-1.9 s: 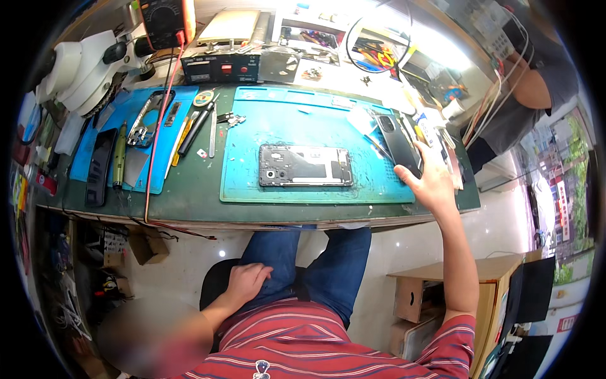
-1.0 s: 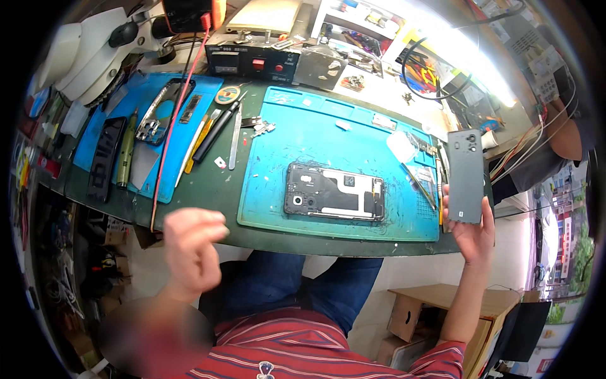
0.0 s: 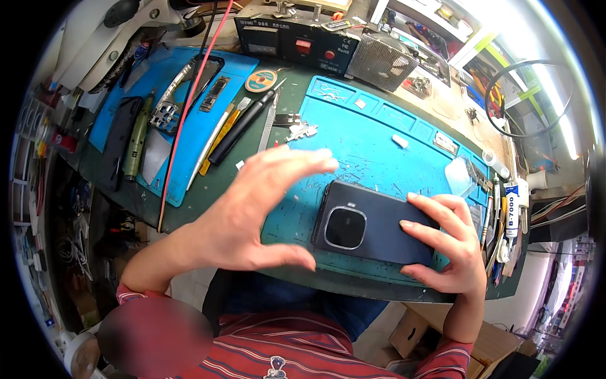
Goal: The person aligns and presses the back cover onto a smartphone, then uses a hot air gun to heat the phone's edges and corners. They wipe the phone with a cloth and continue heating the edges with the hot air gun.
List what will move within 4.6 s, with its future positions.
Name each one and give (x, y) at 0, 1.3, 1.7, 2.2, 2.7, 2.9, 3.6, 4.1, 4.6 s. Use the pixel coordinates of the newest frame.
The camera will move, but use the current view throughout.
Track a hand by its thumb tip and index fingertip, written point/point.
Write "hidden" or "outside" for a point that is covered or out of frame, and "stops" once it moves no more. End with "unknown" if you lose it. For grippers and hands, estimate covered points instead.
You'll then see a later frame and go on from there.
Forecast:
left hand: (309, 265)/(329, 155) (313, 247)/(342, 178) (309, 248)/(343, 209) (311, 246)/(341, 208) (308, 244)/(344, 228) (305, 245)/(342, 228) (315, 262)/(335, 230) (316, 279)/(334, 230) (330, 271)/(349, 226)
right hand: (409, 270)/(410, 226) (403, 270)/(403, 224) (402, 274)/(402, 224) (403, 274)/(397, 235) stops

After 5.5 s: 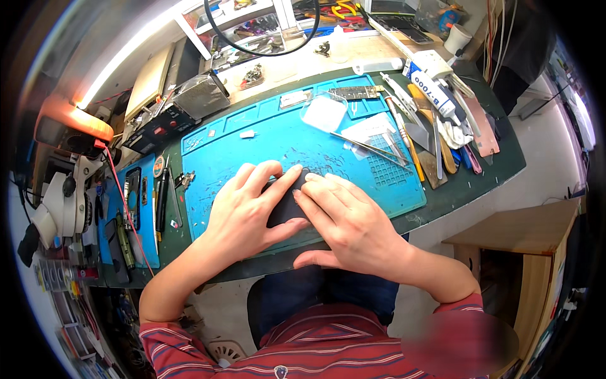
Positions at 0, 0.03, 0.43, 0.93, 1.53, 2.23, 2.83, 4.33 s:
dark phone back cover: (286, 203) (285, 203) (276, 205) (262, 208) hidden hidden hidden hidden
black smartphone: (286, 205) (285, 204) (276, 207) (263, 210) (242, 213) (264, 221) (252, 237) (230, 208)
beige dispenser gun with black barrel: (432, 63) (432, 63) (432, 63) (432, 63) (432, 63) (432, 63) (432, 63) (507, 84)
left hand: (294, 220)/(298, 169) (294, 220)/(299, 168) (279, 226)/(270, 180) (237, 241)/(224, 194) (232, 238)/(234, 228) (197, 225)/(216, 214) (247, 247)/(252, 222) (228, 218)/(232, 181)
right hand: (303, 262)/(308, 196) (303, 262)/(308, 195) (305, 250)/(309, 195) (314, 200)/(317, 164) (281, 250)/(265, 231) (278, 236)/(274, 212) (274, 233)/(262, 231) (516, 113)/(526, 88)

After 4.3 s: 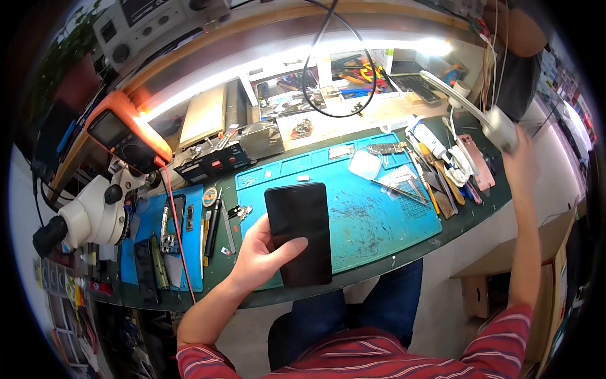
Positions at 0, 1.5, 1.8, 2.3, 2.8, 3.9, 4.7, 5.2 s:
black smartphone: (300, 234) (329, 234) (347, 261) (346, 257) (346, 256) (326, 259) stops
beige dispenser gun with black barrel: (498, 128) (462, 147) (429, 180) (421, 204) (419, 204) (428, 176) (414, 171) (408, 175)
left hand: (301, 242)/(301, 213) (312, 228)/(315, 209) (332, 252)/(341, 233) (335, 250)/(346, 232) (336, 251)/(348, 234) (334, 255)/(337, 244) (337, 257)/(340, 245) (338, 257)/(342, 245)
right hand: (507, 150)/(514, 126) (414, 173)/(406, 85) (399, 194)/(372, 135) (388, 232)/(381, 185) (382, 231)/(380, 190) (403, 190)/(393, 164) (387, 187)/(376, 169) (379, 201)/(370, 185)

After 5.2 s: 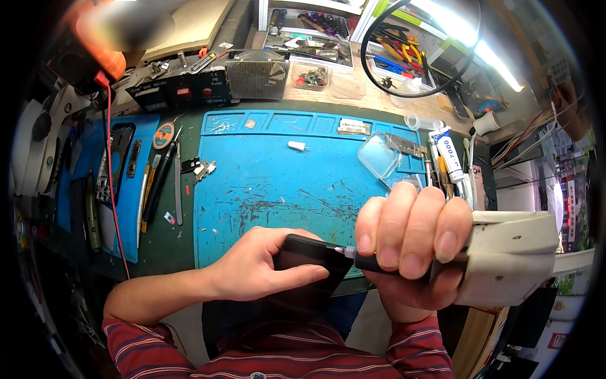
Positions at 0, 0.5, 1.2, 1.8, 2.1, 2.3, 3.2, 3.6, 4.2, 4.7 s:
beige dispenser gun with black barrel: (487, 257) (483, 249) (481, 246) (479, 245) (476, 240) (474, 235) (472, 227) stops
right hand: (458, 297)/(446, 254) (465, 282)/(445, 242) (466, 275)/(443, 238) (459, 278)/(434, 239) (458, 271)/(429, 233) (456, 267)/(423, 233) (449, 260)/(414, 229) (446, 254)/(411, 230) (451, 263)/(414, 234) (447, 259)/(412, 233)

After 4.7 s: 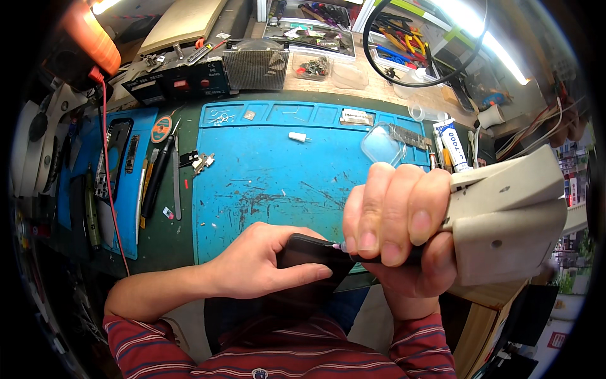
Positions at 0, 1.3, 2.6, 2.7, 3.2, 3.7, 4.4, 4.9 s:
beige dispenser gun with black barrel: (484, 223) (488, 219) (491, 214) (488, 210) (492, 207) (491, 206) (491, 204) (491, 200)
right hand: (458, 261)/(421, 230) (465, 265)/(421, 235) (446, 263)/(407, 232) (440, 255)/(405, 228) (436, 242)/(407, 222) (433, 242)/(405, 223) (427, 240)/(402, 224) (426, 238)/(400, 223)

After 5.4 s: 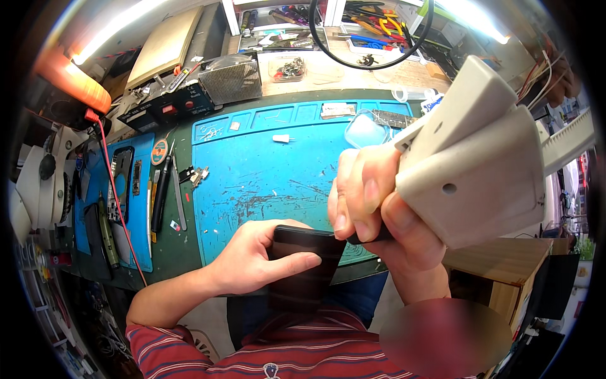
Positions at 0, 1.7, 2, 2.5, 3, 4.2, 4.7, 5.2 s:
black smartphone: hidden (304, 266) (304, 265) (303, 264) hidden (294, 232) (294, 225) (324, 268)
beige dispenser gun with black barrel: (461, 164) (465, 156) (467, 153) (468, 149) (470, 146) (493, 145) (526, 165) (478, 263)
right hand: (390, 211)/(367, 200) (384, 200)/(371, 192) (385, 194)/(373, 191) (390, 184)/(376, 187) (390, 178)/(381, 188) (442, 197)/(419, 69) (472, 212)/(486, 71) (465, 284)/(438, 210)

